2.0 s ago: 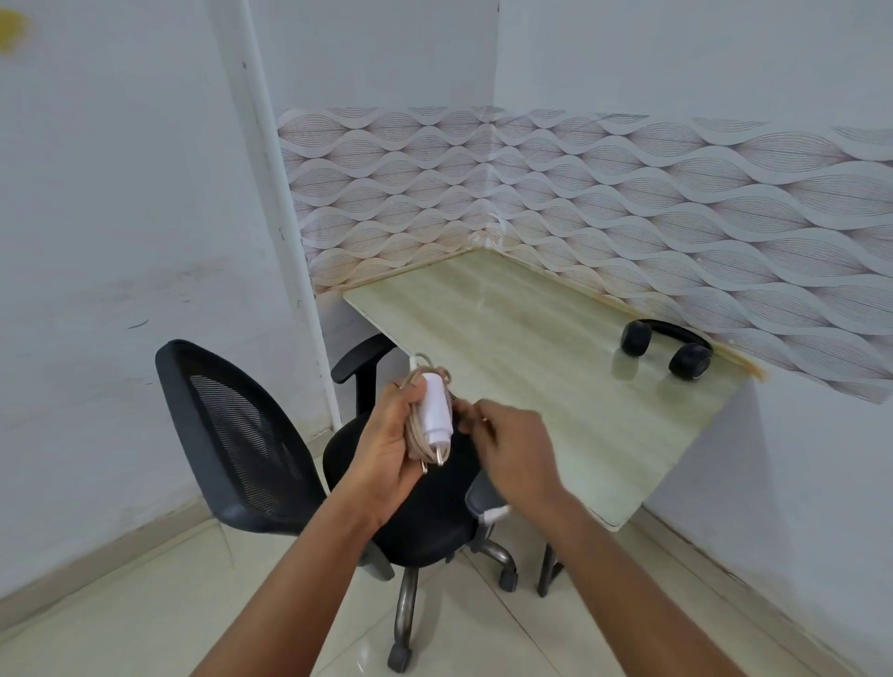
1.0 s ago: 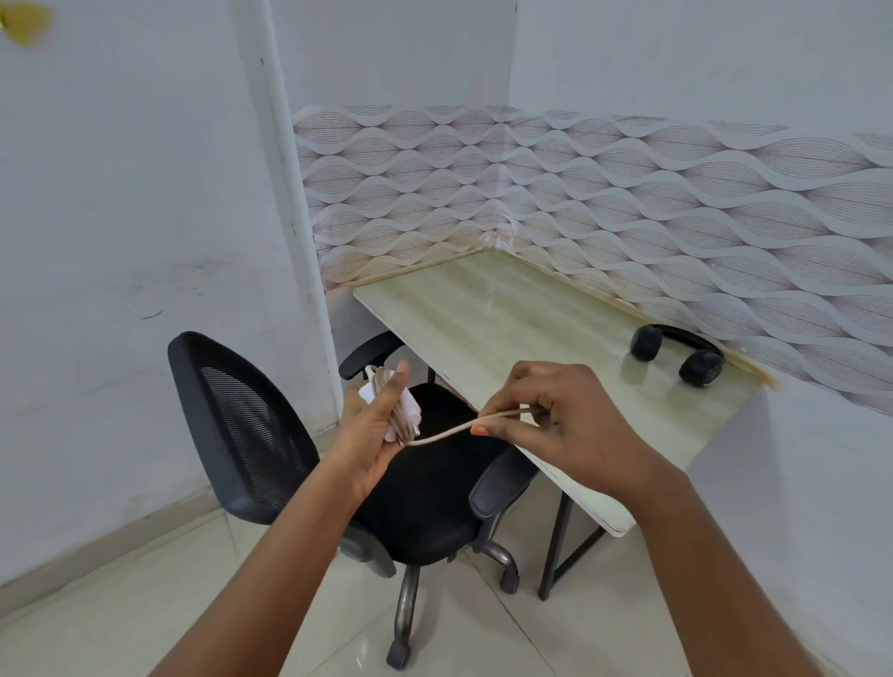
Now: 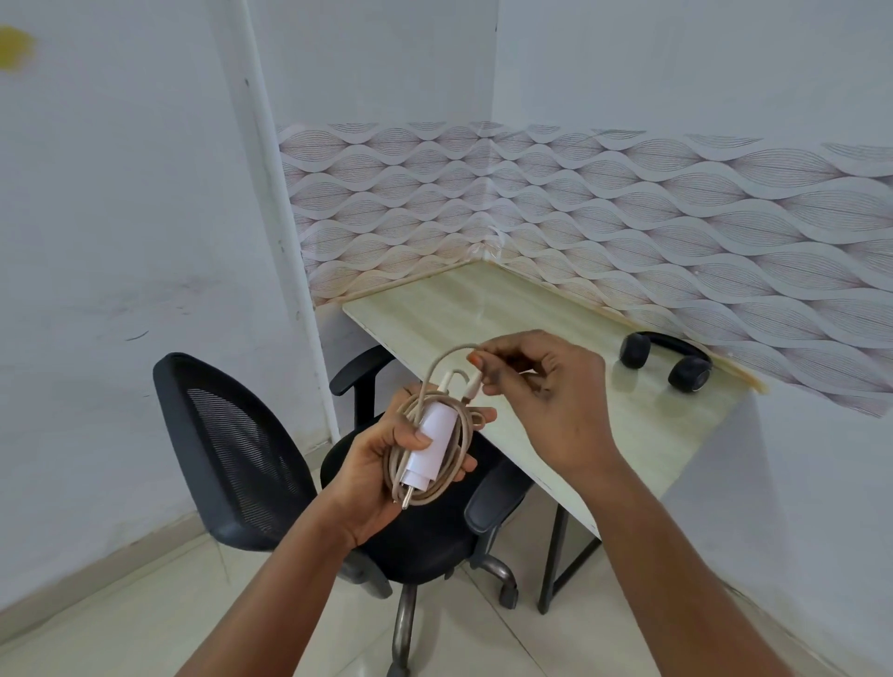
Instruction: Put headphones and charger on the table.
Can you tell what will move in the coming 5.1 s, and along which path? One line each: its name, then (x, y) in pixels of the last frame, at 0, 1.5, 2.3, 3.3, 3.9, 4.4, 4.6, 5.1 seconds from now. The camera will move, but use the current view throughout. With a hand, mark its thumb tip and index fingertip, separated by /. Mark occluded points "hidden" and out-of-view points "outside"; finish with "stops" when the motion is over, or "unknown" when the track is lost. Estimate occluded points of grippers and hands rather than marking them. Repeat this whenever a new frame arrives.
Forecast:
white charger with beige cable: (430, 442) (418, 417) (432, 422) (400, 409) (409, 420) (425, 423) (425, 424) (428, 408)
left hand: (440, 469)/(455, 403) (424, 416)/(435, 374) (441, 369)/(467, 399) (403, 356)/(433, 380) (420, 368)/(434, 389) (439, 375)/(446, 390) (437, 375)/(446, 389) (440, 360)/(442, 378)
right hand: (478, 354)/(475, 350) (493, 403)/(482, 389) (470, 379)/(449, 376) (465, 391)/(459, 394) (453, 410)/(451, 414) (455, 423)/(482, 400) (454, 421)/(440, 393) (459, 399)/(459, 393)

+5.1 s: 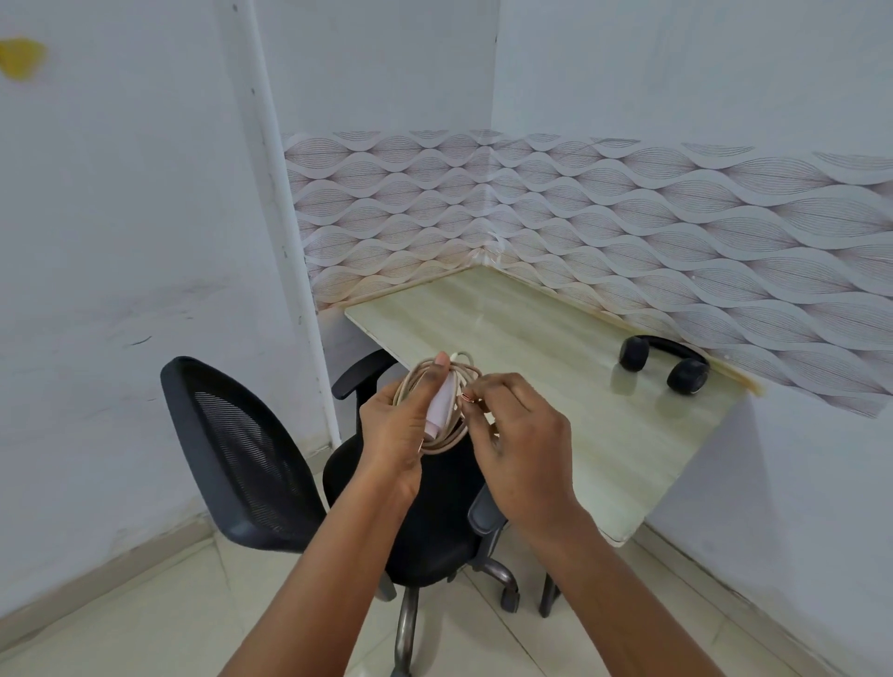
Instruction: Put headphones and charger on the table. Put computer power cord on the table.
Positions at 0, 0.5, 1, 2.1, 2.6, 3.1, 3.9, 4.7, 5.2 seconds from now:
white charger with beige cable: (441, 406) (415, 409) (356, 387) (479, 258) (476, 259) (473, 259) (476, 262) (476, 262) hidden
left hand: (452, 360)/(452, 378) (432, 369)/(426, 378) (336, 351)/(374, 362) (452, 318)/(426, 300) (454, 325)/(428, 302) (454, 323)/(429, 301) (455, 321)/(428, 301) (480, 291)/(491, 301) outside
right hand: (471, 398)/(471, 392) (450, 421)/(453, 417) (375, 411)/(389, 405) (478, 262)/(484, 269) unknown

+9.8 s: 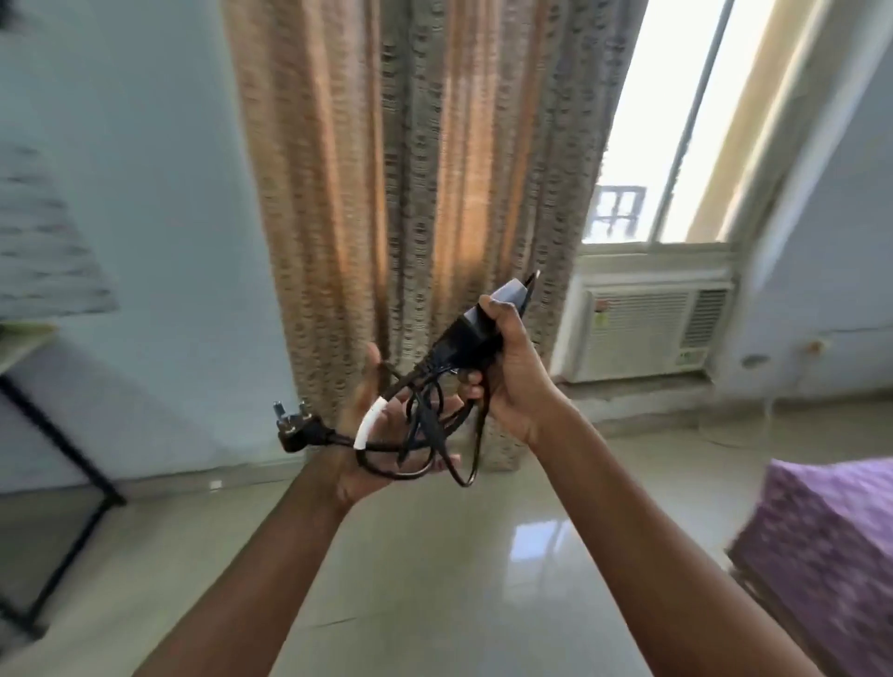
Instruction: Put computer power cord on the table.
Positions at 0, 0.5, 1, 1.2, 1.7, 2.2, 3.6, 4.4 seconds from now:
black laptop power adapter with cord: (449, 366) (15, 304) outside outside outside outside outside outside
left hand: (380, 364)/(433, 381) outside outside outside outside outside outside outside
right hand: (454, 305)/(440, 338) (22, 235)/(5, 280) outside outside outside outside outside outside

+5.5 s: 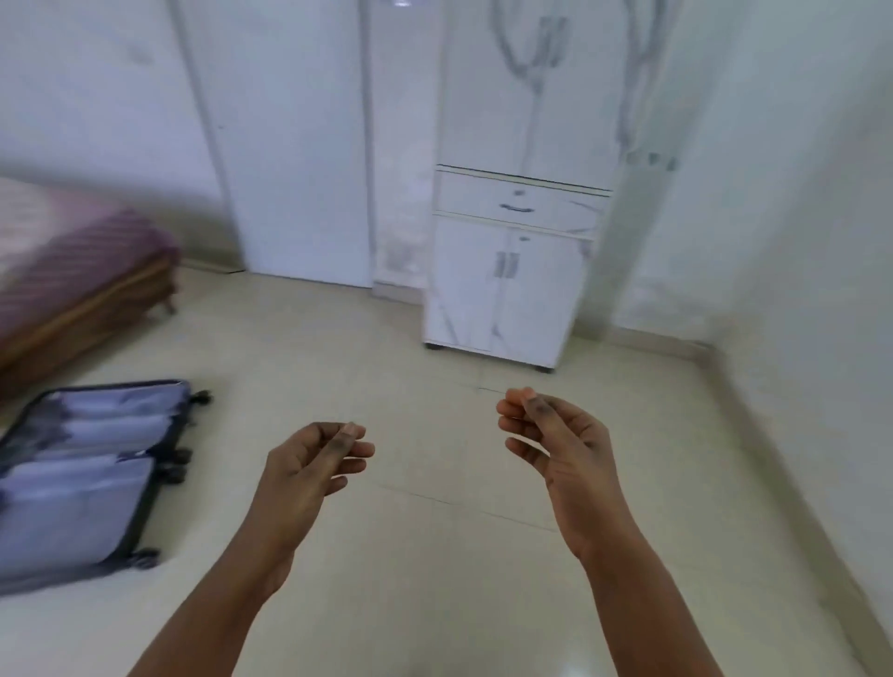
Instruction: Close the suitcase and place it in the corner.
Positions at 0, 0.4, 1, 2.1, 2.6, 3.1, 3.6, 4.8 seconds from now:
dark hard-shell wheeled suitcase: (87, 475) (87, 475) (87, 475) (78, 479) (81, 478) (56, 458) (50, 524) (17, 527)
left hand: (352, 431)/(367, 435) (57, 367)/(77, 375) (23, 402)/(34, 395) (114, 453)/(101, 459) (94, 440)/(108, 443) (6, 417)/(17, 411) (93, 509)/(91, 529) (124, 467)/(60, 466)
right hand: (525, 396)/(505, 400) (199, 295)/(188, 306) (101, 340)/(99, 346) (158, 400)/(168, 386) (164, 399)/(161, 398) (101, 427)/(87, 406) (96, 450)/(124, 452) (73, 443)/(83, 443)

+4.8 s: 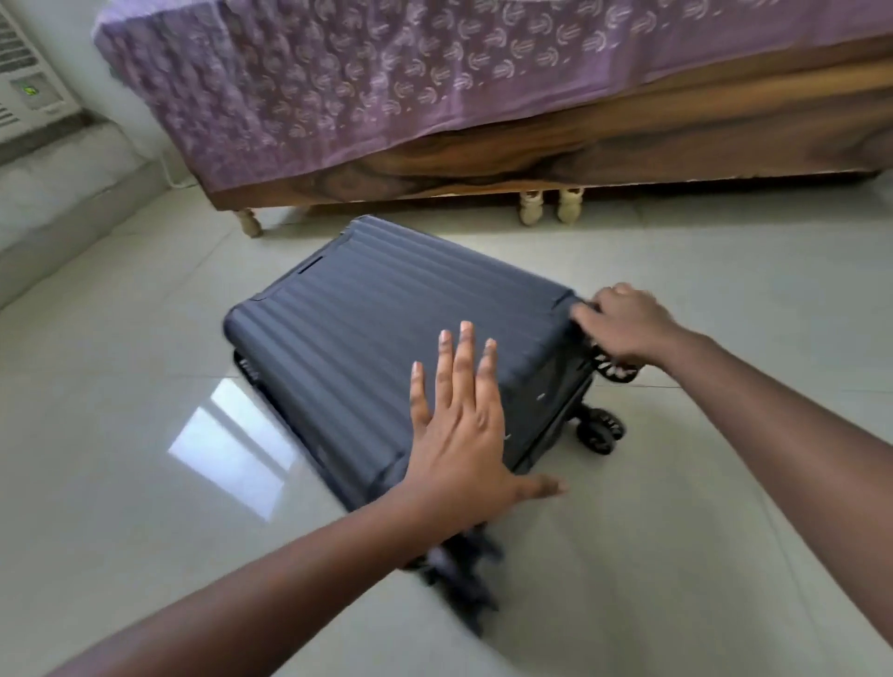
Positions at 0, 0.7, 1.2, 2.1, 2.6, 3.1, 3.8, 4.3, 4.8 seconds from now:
dark hard-shell wheeled suitcase: (412, 356) (326, 411) (338, 374) (411, 325) (475, 320) (480, 321) (474, 322) (513, 346) (531, 344)
left hand: (570, 465)/(485, 324) (462, 497)/(468, 398) (453, 423)/(459, 352) (304, 354)/(367, 347) (432, 334)/(435, 358) (426, 314)/(445, 364) (460, 355)/(442, 364) (510, 444)/(492, 456) (347, 479)/(353, 475)
right hand: (576, 299)/(593, 315) (520, 443)/(518, 456) (447, 488)/(438, 493) (400, 468)/(399, 493) (622, 446)/(608, 449) (642, 465)/(630, 468) (687, 444)/(675, 437) (615, 491)/(612, 484) (661, 454)/(654, 445)

